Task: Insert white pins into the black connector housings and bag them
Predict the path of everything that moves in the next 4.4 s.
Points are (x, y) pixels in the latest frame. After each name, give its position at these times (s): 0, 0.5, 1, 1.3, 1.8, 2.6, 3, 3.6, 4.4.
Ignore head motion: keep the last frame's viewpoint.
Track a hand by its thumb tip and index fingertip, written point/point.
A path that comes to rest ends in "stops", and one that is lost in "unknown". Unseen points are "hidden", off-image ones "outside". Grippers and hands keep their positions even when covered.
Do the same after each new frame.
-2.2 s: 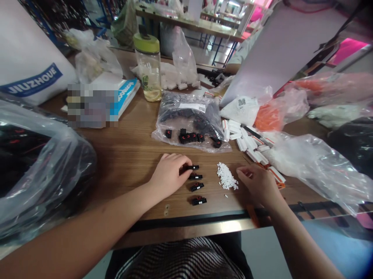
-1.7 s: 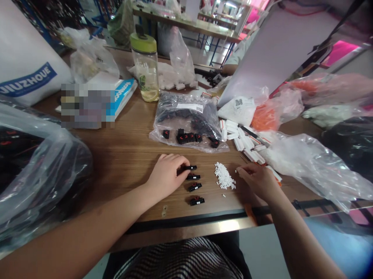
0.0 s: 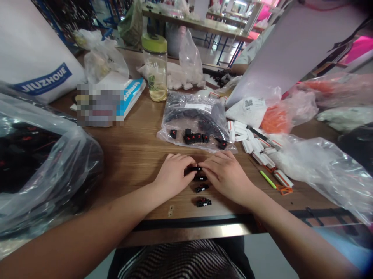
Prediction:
black connector housing: (194, 168) (193, 169) (190, 155) (195, 164) (196, 166) (192, 167) (194, 168) (197, 170) (197, 179)
left hand: (195, 172)/(195, 169) (189, 172)/(192, 170) (188, 159)/(187, 158) (191, 167)/(192, 166) (194, 170)/(196, 166) (195, 171)/(194, 169) (195, 170)/(195, 168) (195, 172)/(195, 171) (194, 182)/(195, 180)
right hand: (205, 167)/(200, 168) (200, 159)/(197, 161) (195, 163)/(194, 166) (207, 159)/(206, 164) (214, 160)/(211, 162) (201, 166)/(200, 170) (203, 168)/(200, 171) (209, 170)/(201, 169) (218, 141)/(213, 142)

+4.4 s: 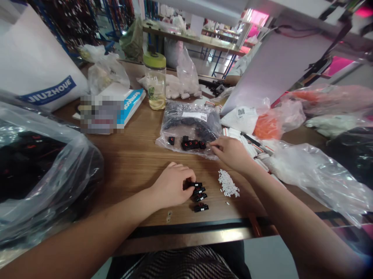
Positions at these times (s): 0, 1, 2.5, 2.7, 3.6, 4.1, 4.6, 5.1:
black connector housing: (203, 145) (191, 169) (192, 174) stops
left hand: (192, 187)/(193, 185) (195, 174)/(198, 169) (193, 178)/(193, 174) stops
right hand: (214, 148)/(209, 148) (210, 172)/(202, 160) (234, 178)/(233, 181) (206, 174)/(206, 178) (200, 173)/(200, 177) (200, 174)/(197, 178) (225, 173)/(221, 175) (240, 189)/(238, 191)

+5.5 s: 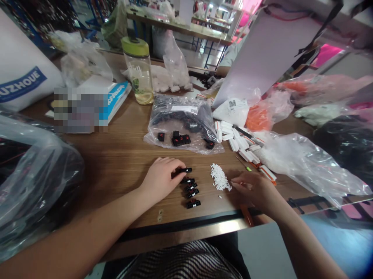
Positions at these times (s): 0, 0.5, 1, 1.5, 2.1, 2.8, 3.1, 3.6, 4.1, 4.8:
black connector housing: (210, 144) (210, 144) (210, 144) (210, 144) (210, 144) (211, 143) (209, 142) (210, 144) (185, 154) (178, 164)
left hand: (184, 174)/(183, 171) (184, 173)/(183, 171) (184, 174)/(184, 171) (185, 173)/(183, 173) (184, 173)/(183, 171) (181, 176)/(185, 173) (181, 175)/(186, 171) (183, 166)/(185, 169) (180, 165)/(184, 153) (179, 166)/(182, 162)
right hand: (234, 182)/(232, 185) (233, 182)/(233, 185) (220, 170)/(222, 174) (189, 170)/(189, 174) (188, 168)/(185, 172) (210, 145)/(208, 145) (208, 142)/(212, 142) (207, 146)/(208, 144) (187, 158)/(181, 139) (209, 155)/(208, 155)

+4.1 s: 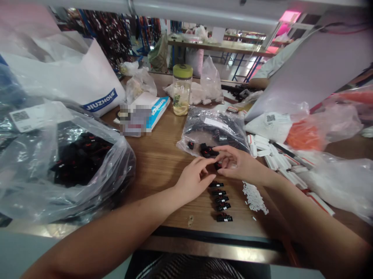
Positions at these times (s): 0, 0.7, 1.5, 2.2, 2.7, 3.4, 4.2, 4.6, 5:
black connector housing: (217, 165) (210, 174) (212, 176) stops
left hand: (212, 176)/(217, 164) (210, 176)/(213, 173) (210, 178)/(215, 175) (210, 178)/(215, 175) (210, 178)/(215, 175) (210, 179)/(211, 178) stops
right hand: (220, 170)/(214, 150) (244, 170)/(241, 170) (264, 185)/(260, 188) (270, 189)/(267, 192) (273, 189)/(270, 191) (220, 176)/(219, 180) (221, 176)/(219, 182) (222, 177)/(216, 181) (254, 177)/(250, 179)

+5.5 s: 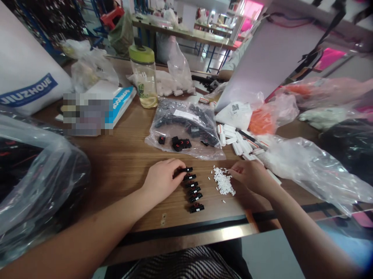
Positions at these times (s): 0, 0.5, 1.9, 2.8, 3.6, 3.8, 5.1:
black connector housing: hidden hidden hidden (187, 144) (189, 144) (192, 144) (172, 200)
left hand: (183, 173)/(184, 171) (183, 173)/(183, 171) (183, 173)/(183, 170) (179, 160)/(181, 162) (184, 145)/(188, 144) (188, 146)/(192, 144) (170, 200)/(179, 196)
right hand: (231, 171)/(234, 176) (235, 172)/(234, 175) (191, 170)/(188, 174) (241, 175)/(242, 183) (241, 174)/(236, 174) (242, 174)/(236, 174) (239, 176)/(235, 176)

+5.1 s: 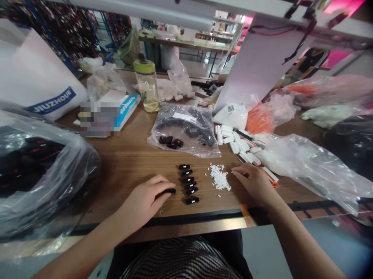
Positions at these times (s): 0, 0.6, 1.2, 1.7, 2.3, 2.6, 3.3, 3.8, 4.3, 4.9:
black connector housing: (168, 191) (173, 195) (169, 203) (169, 204) (167, 204) (173, 201) (173, 202) (169, 203) stops
left hand: (168, 192)/(176, 189) (170, 198)/(174, 194) (172, 206)/(176, 205) (172, 205)/(176, 206) (170, 206)/(176, 204) (171, 204)/(176, 203) (172, 204)/(176, 203) (172, 205)/(172, 206) stops
right hand: (236, 172)/(232, 173) (237, 172)/(237, 177) (179, 201)/(180, 208) (178, 201)/(179, 207) (175, 209)/(175, 207) (215, 177)/(211, 180) (232, 172)/(231, 176) (176, 200)/(177, 205) (175, 199)/(177, 203) (175, 205)/(178, 206)

